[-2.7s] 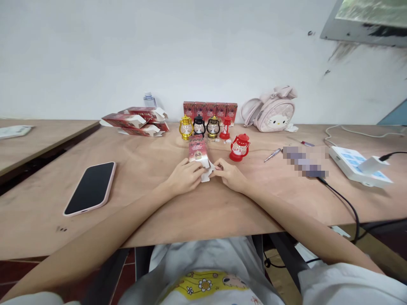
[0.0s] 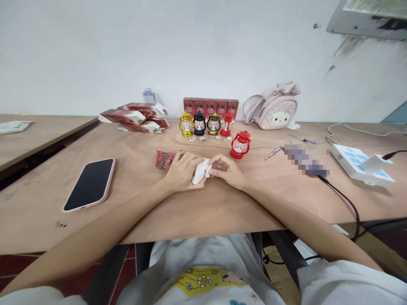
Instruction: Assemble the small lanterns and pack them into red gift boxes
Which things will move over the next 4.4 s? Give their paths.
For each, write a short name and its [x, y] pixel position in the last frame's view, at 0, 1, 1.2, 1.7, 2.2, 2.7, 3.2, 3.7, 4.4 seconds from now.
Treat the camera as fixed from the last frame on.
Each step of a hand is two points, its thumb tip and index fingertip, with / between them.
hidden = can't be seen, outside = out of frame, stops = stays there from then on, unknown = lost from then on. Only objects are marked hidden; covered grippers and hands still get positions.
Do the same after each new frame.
red gift box: [182, 165] [182, 164] [182, 164] [186, 166] [196, 157] [198, 159] [205, 158] [206, 156] [204, 153]
left hand: [204, 176]/[206, 162] [205, 177]/[208, 165] [205, 178]/[208, 166] [208, 184]/[213, 173] [213, 191]/[220, 184] [206, 164]/[193, 139] [207, 167]/[214, 156] [204, 162]/[197, 144] [205, 167]/[200, 148]
right hand: [209, 173]/[210, 167] [206, 174]/[213, 166] [206, 175]/[209, 162] [206, 180]/[206, 164] [213, 161]/[206, 151] [203, 177]/[206, 150] [210, 170]/[207, 147] [211, 162]/[216, 143] [234, 148]/[240, 132]

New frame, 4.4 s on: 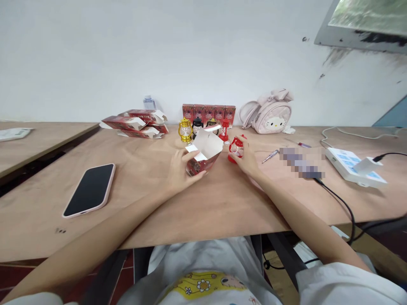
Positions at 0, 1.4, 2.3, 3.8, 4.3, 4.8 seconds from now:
small red lantern: [237, 149] [229, 148] [218, 159] hidden hidden hidden
left hand: [204, 171]/[199, 153] [205, 174]/[211, 161] [201, 175]/[213, 164] [202, 177]/[204, 159] [202, 176]/[204, 156] [201, 176]/[197, 153]
right hand: [232, 152]/[237, 136] [224, 154]/[243, 133] [217, 165]/[214, 160] [218, 174]/[212, 157] [222, 164]/[212, 156] [216, 171]/[207, 156]

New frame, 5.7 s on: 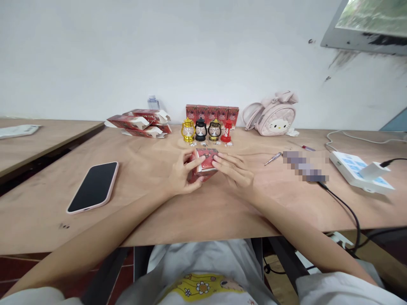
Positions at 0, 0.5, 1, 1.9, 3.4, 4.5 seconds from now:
red gift box: [203, 164] [204, 164] [201, 164] [211, 163] [202, 115] [202, 115]
small red lantern: [227, 130] [227, 130] [227, 130] [227, 130] hidden [205, 175]
left hand: [203, 177]/[205, 158] [203, 178]/[203, 159] [207, 181]/[205, 163] [208, 181]/[202, 151] [206, 182]/[208, 171] [205, 176]/[212, 166]
right hand: [225, 169]/[210, 164] [218, 171]/[209, 160] [209, 179]/[201, 168] [212, 163]/[205, 141] unknown

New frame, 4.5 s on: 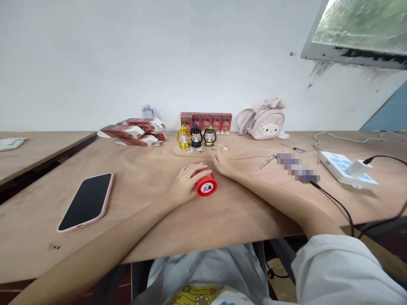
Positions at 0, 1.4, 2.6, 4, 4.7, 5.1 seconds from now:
small red lantern: [204, 182] [198, 175] [195, 173] [197, 174] stops
left hand: [203, 183]/[210, 172] [198, 177]/[201, 165] stops
right hand: [212, 156]/[210, 151] [211, 174]/[207, 177] [211, 168]/[211, 170] [214, 172]/[209, 168] stops

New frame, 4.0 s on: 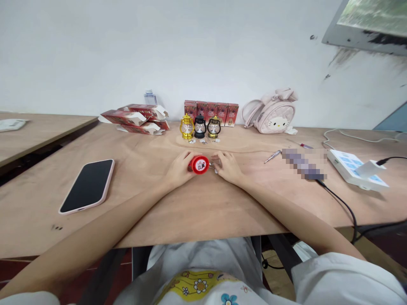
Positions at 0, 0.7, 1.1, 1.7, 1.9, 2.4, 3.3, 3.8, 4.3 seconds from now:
right hand: [216, 164]/[212, 160] [217, 165]/[210, 163] [219, 165]/[212, 161] [208, 169]/[204, 172] [206, 170]/[203, 173] [214, 161]/[211, 162] [212, 166]/[208, 163] [213, 158]/[211, 159] [205, 167]/[202, 169]

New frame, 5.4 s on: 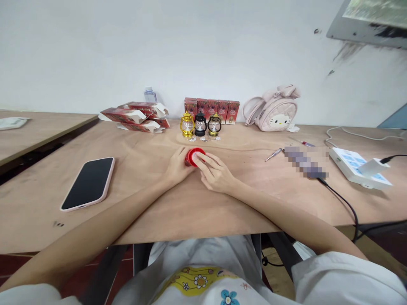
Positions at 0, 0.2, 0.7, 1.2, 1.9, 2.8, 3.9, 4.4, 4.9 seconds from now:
small red lantern: [195, 158] [194, 156] [194, 156] [195, 157] [198, 162] [201, 168] stops
small white battery cover: [219, 171] [219, 171] [219, 171] [218, 169] [207, 164] [205, 168] stops
left hand: [197, 161]/[197, 152] [199, 160]/[197, 151] [199, 161]/[195, 150] [200, 163]/[198, 152] [203, 167]/[203, 155] stops
right hand: [204, 172]/[192, 159] [205, 170]/[196, 152] [219, 172]/[214, 161] [215, 170]/[216, 167] [208, 163]/[204, 159] [209, 165]/[197, 159] [208, 167]/[199, 166] [206, 168]/[202, 167] [207, 167]/[204, 169]

